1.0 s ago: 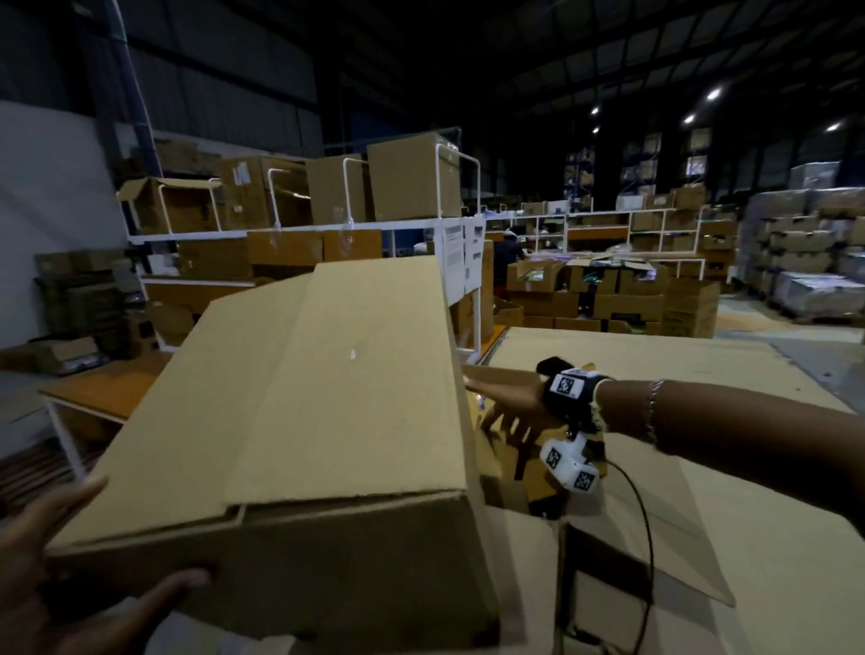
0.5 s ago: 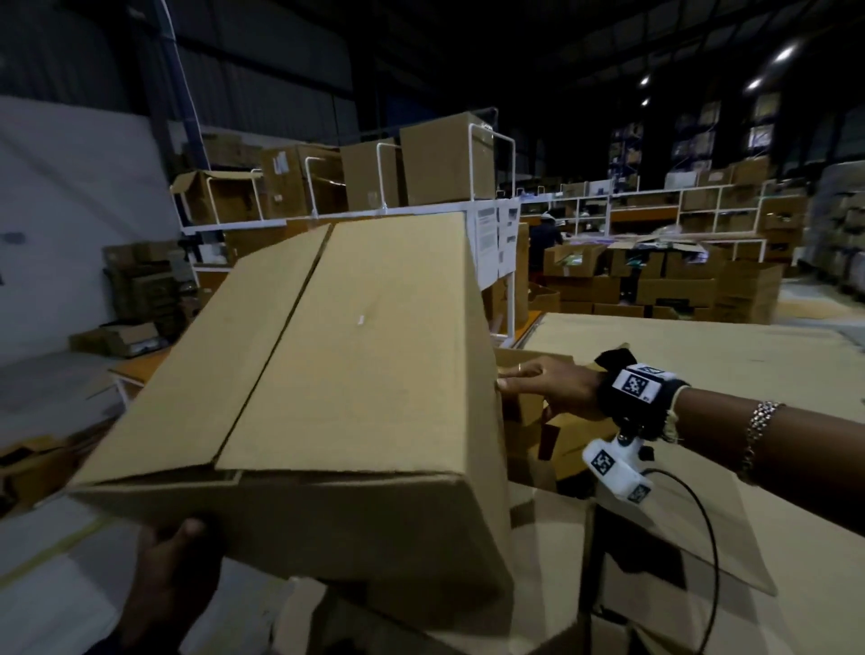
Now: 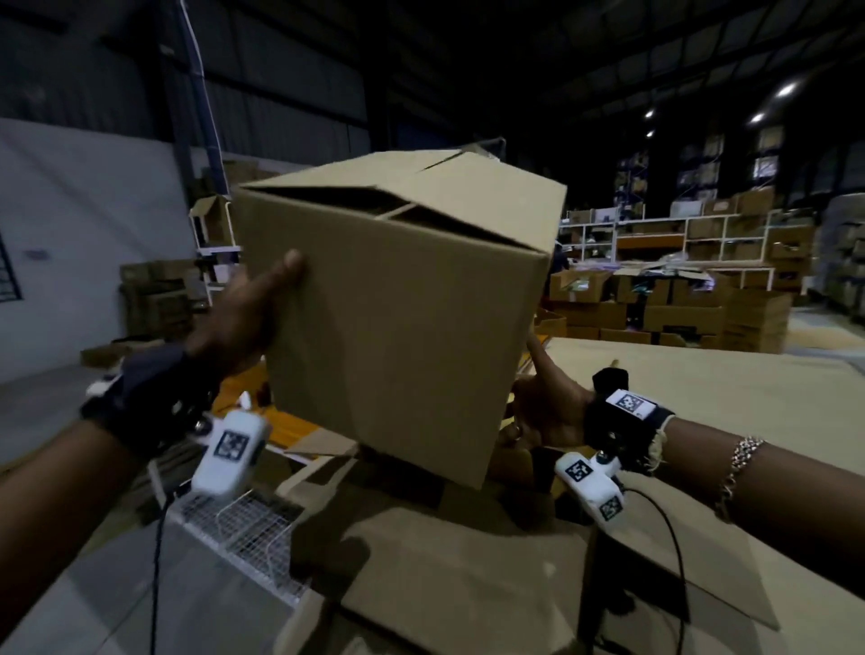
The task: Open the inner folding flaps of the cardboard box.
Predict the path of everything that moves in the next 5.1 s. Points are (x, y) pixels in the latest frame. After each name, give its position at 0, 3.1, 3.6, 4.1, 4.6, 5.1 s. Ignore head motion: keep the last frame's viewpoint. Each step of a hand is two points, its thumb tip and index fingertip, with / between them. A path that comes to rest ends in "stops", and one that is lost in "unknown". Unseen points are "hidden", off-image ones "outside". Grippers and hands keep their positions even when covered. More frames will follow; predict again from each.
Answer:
tan cardboard box: hidden hidden hidden (434, 336) (489, 340) (490, 347)

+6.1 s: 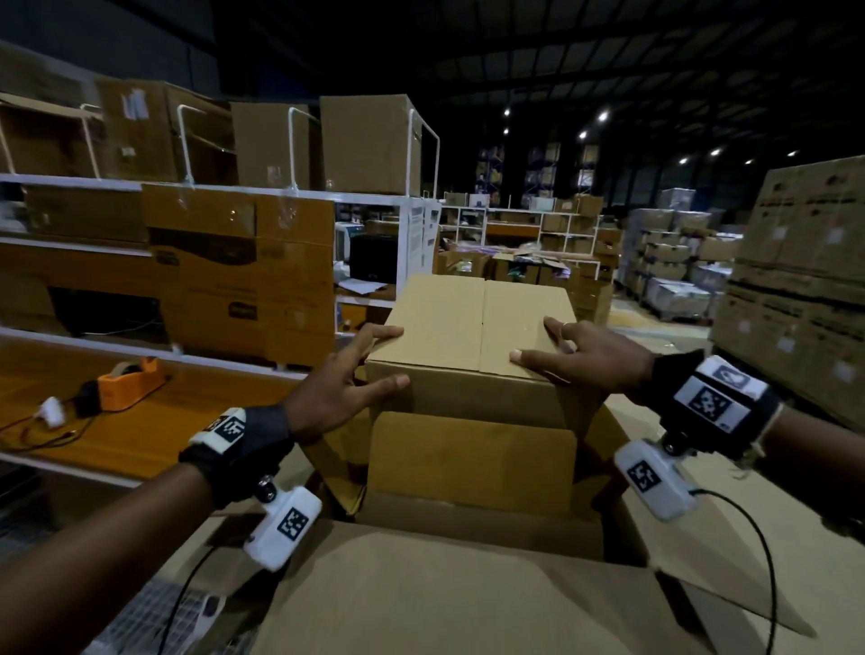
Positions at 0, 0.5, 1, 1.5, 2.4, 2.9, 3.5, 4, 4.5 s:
tan cardboard box: (480, 365) (496, 362) (499, 371) (512, 391) (506, 381) (504, 403) (505, 394) (506, 389) (509, 409)
left hand: (401, 380)/(403, 332) (420, 333)/(415, 304) (427, 370)/(423, 336) (439, 404)/(437, 369) (465, 412)/(429, 324) unknown
right hand: (514, 353)/(550, 318) (535, 317)/(558, 306) (523, 345)/(550, 335) (529, 399)/(569, 390) (537, 392)/(570, 369) (629, 443)/(602, 387) (576, 428)/(589, 395) (562, 403)/(558, 355) (561, 437)/(571, 403)

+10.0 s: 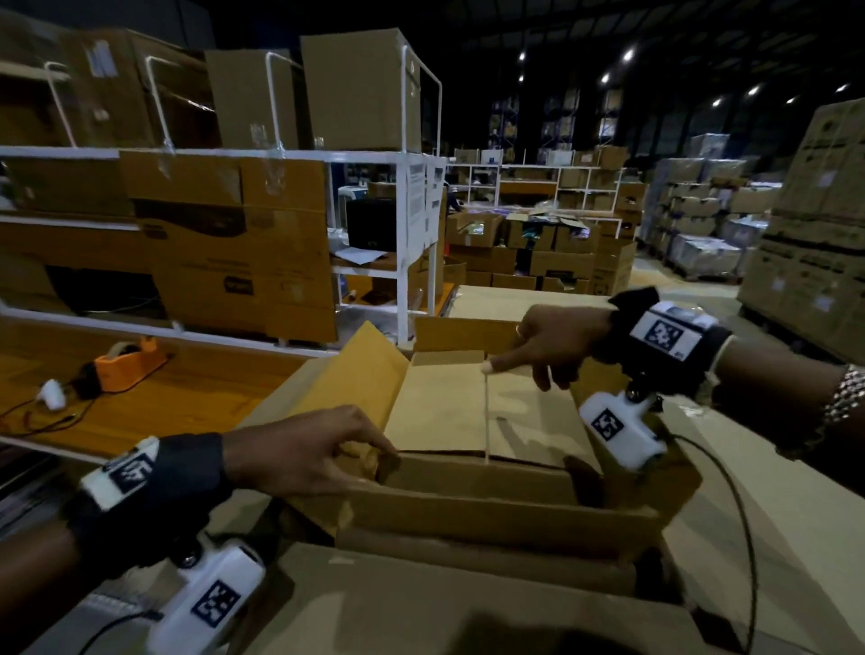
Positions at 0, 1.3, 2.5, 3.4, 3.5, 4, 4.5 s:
tan cardboard box: (484, 429) (429, 416) (505, 438) (528, 427) (523, 415) (487, 412) (504, 420)
left hand: (375, 482)/(390, 453) (333, 399)/(338, 395) (526, 403)/(543, 389) (551, 399)/(553, 399) (516, 391)/(510, 392) (476, 388)/(463, 396) (502, 337)/(475, 361)
right hand: (484, 367)/(518, 376) (369, 381)/(354, 390) (564, 361)/(572, 375) (631, 378)/(648, 394) (598, 369)/(602, 376) (505, 378)/(517, 412) (526, 337)/(524, 357)

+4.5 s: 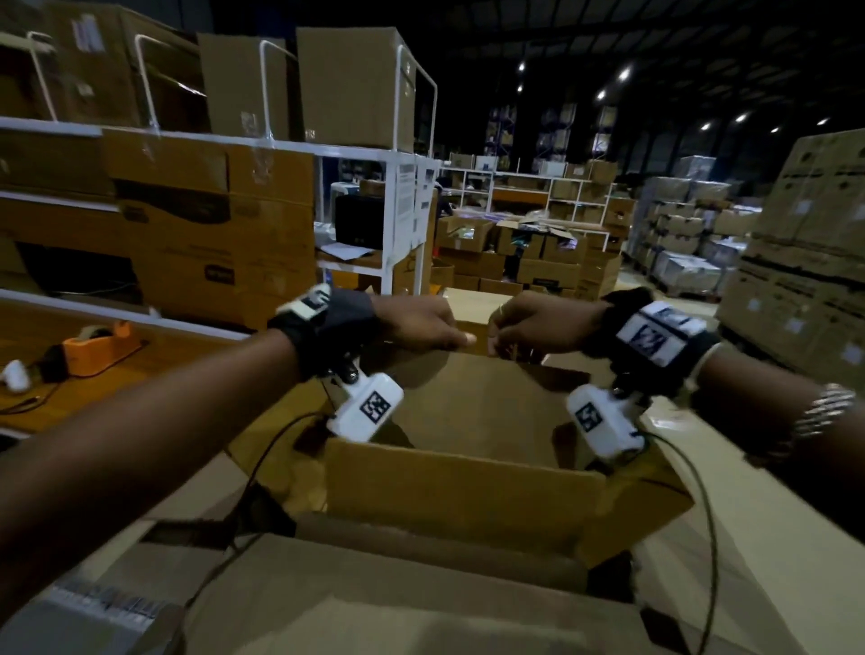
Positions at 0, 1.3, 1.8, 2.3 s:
tan cardboard box: (473, 419) (454, 446) (466, 414) (464, 426)
right hand: (500, 338)/(496, 358) (458, 427)/(469, 429) (485, 346)/(486, 323) (477, 368)/(497, 333)

